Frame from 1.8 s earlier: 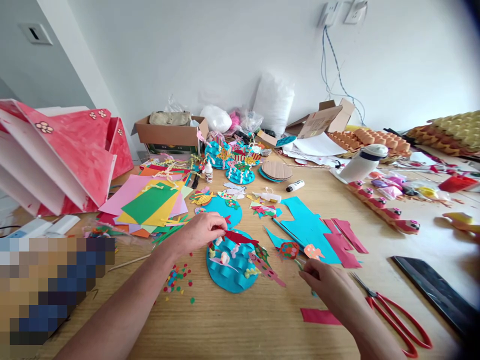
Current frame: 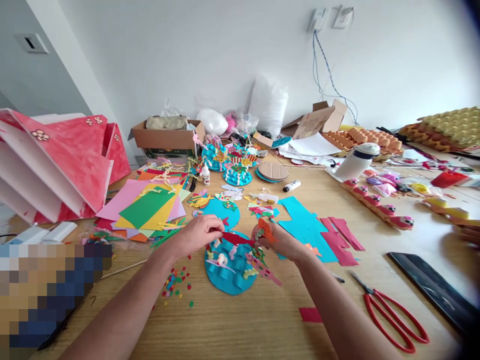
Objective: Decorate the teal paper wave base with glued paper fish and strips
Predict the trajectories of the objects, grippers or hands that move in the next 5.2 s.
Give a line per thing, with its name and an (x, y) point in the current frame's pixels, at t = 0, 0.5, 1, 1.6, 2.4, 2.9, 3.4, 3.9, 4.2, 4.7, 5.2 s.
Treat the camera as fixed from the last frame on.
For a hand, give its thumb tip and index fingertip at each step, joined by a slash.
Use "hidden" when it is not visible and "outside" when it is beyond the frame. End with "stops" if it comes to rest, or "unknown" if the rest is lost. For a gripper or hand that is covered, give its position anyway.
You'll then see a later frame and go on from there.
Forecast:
red-orange paper fish on green pipe cleaner: (265, 233) (250, 228) (244, 220) (236, 215) (236, 219) (240, 223) (248, 230) (241, 224) (233, 225) (242, 222) (276, 229)
right hand: (257, 244)/(255, 242) (247, 239)/(243, 239) (233, 231)/(236, 229) (225, 228)/(228, 226) (230, 232)/(233, 231) (235, 236)/(238, 235) (247, 241)/(246, 242) (236, 236)/(238, 236) (233, 235)/(234, 238) (240, 230)/(241, 231) (270, 236)/(274, 240)

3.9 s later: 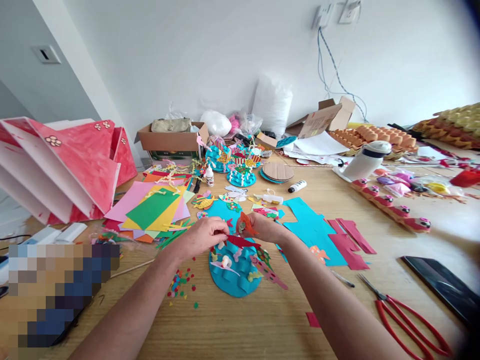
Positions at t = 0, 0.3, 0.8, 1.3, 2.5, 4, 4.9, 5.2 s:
red-orange paper fish on green pipe cleaner: (245, 226) (237, 226) (247, 224) (281, 231) (242, 283) (234, 283) (234, 303) (311, 318)
right hand: (241, 238)/(242, 238) (237, 237)/(239, 240) (244, 232)/(246, 233) (275, 238)/(279, 242) (241, 297)/(238, 305) (235, 288)/(233, 295) (235, 304)/(233, 316) (280, 320)/(276, 319)

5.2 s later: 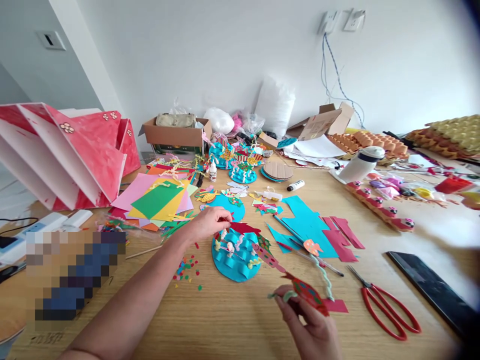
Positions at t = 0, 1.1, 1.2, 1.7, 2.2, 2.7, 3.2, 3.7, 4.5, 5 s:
red-orange paper fish on green pipe cleaner: (306, 294) (295, 256) stops
translucent white glue bottle: (272, 196) (272, 196) (272, 196) (272, 196) (269, 194) (271, 191) (260, 193) (249, 203) (250, 205) (249, 209)
left hand: (229, 225)/(229, 228) (230, 225)/(230, 229) (230, 225)/(230, 229) (231, 226)/(230, 231) (232, 226)/(231, 231) (231, 226)/(230, 231) (232, 226)/(233, 230) (235, 224)/(236, 223) (235, 224)/(242, 214) (234, 223)/(243, 212)
right hand: (278, 299)/(274, 298) (298, 280)/(297, 291) (302, 280)/(303, 291) (295, 216)/(293, 215) (275, 198)/(271, 195) (271, 199)/(272, 197) (259, 199)/(256, 198) (248, 209)/(249, 208) (249, 207)/(245, 203) (250, 208)/(244, 207)

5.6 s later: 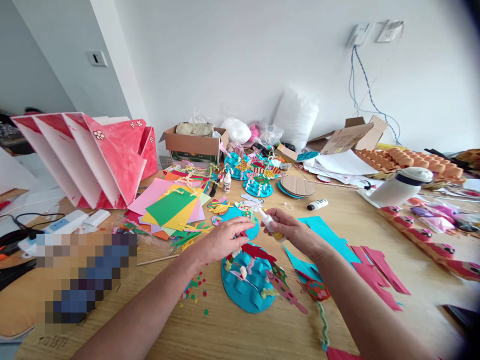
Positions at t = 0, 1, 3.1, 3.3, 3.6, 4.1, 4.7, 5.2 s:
translucent white glue bottle: (271, 224) (270, 211) hidden outside (276, 247) (269, 248) (345, 305) (282, 336)
left hand: (247, 240)/(258, 227) (248, 241)/(259, 229) (247, 243)/(249, 248) stops
right hand: (270, 223)/(265, 217) (259, 222)/(264, 217) unknown

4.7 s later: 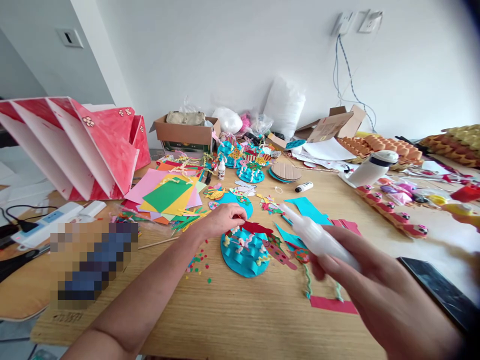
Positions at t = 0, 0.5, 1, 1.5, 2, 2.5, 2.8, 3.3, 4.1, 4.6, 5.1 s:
translucent white glue bottle: (323, 243) (276, 283) (262, 277) (257, 275) (256, 279) (259, 274) (264, 275) (264, 281) (259, 278) (256, 275) (254, 276)
right hand: (310, 259)/(304, 242) (266, 286)/(272, 280) (252, 278)/(257, 270) (249, 276)/(251, 272) (251, 277)/(249, 276) (250, 276)/(253, 266) (253, 277)/(256, 269) (254, 285)/(256, 272) (250, 277)/(250, 275) (248, 272)/(246, 276) (247, 275)/(244, 278)

